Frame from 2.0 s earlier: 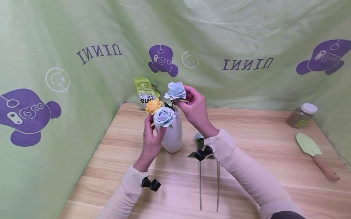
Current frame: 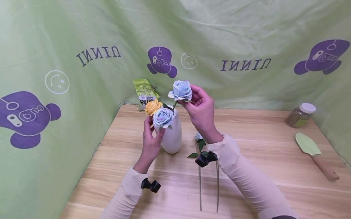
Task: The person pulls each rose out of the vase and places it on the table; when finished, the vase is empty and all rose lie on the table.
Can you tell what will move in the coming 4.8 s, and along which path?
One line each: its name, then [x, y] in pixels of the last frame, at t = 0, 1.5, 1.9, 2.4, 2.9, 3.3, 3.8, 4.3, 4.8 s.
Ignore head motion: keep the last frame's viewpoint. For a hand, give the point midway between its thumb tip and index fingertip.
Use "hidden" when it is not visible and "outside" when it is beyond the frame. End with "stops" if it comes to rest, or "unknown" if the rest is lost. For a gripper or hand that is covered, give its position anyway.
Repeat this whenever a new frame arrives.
light blue rose: [182, 91] [194, 87] [197, 86] [195, 84] [197, 78] [206, 73] [219, 67] [224, 66] [211, 69]
right hand: [182, 92] [194, 88] [197, 87] [194, 86] [195, 80] [204, 75] [215, 69] [220, 67] [209, 70]

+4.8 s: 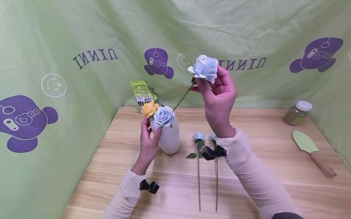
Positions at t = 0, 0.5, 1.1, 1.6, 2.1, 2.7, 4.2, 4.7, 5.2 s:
light blue rose: [206, 69] [203, 57] [235, 49] [243, 55] [239, 71] [228, 92] [226, 136] stops
right hand: [203, 70] [202, 59] [233, 51] [239, 57] [235, 73] [226, 95] [233, 138] [232, 138] [236, 137]

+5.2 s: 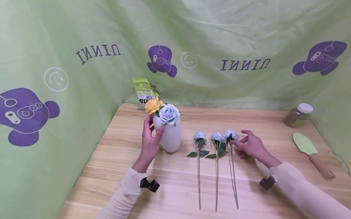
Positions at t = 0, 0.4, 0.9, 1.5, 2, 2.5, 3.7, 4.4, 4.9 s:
blue and lilac rose: [169, 114] [169, 114] [169, 114] [169, 114] [169, 114] [169, 114] [172, 105] [174, 100] [181, 94]
right hand: [238, 137] [247, 128] [233, 108] [192, 104] [173, 113] [170, 112] [173, 105] [176, 102] [181, 96]

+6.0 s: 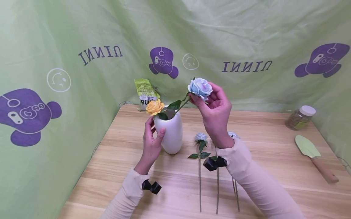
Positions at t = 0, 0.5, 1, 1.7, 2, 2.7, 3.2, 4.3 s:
blue and lilac rose: [200, 88] [215, 85] [223, 84] [234, 85] [240, 86] [254, 85] [252, 92] [262, 98]
right hand: [198, 90] [210, 86] [218, 85] [230, 85] [236, 85] [249, 85] [248, 91] [261, 100]

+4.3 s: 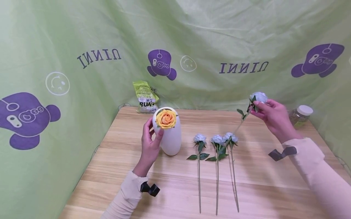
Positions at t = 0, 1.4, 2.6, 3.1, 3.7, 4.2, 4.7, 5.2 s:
blue and lilac rose: [258, 99] [246, 136] stops
right hand: [258, 101] [247, 141] [256, 128] [237, 111] [203, 105] [179, 118] [166, 120] [166, 117]

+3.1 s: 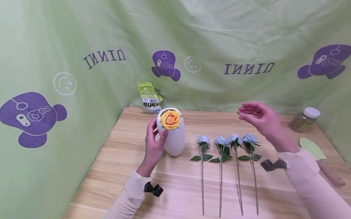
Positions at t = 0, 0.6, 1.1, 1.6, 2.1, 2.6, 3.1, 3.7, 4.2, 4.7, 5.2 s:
yellow rose: [171, 119] [171, 119] [171, 119] [171, 119] [171, 117] [172, 114] [175, 113] [183, 107] [195, 98] [207, 91] [214, 87]
right hand: [241, 112] [207, 106] [183, 119] [170, 121] [170, 118] [172, 115] [175, 113] [184, 107] [194, 99] [204, 92] [211, 87]

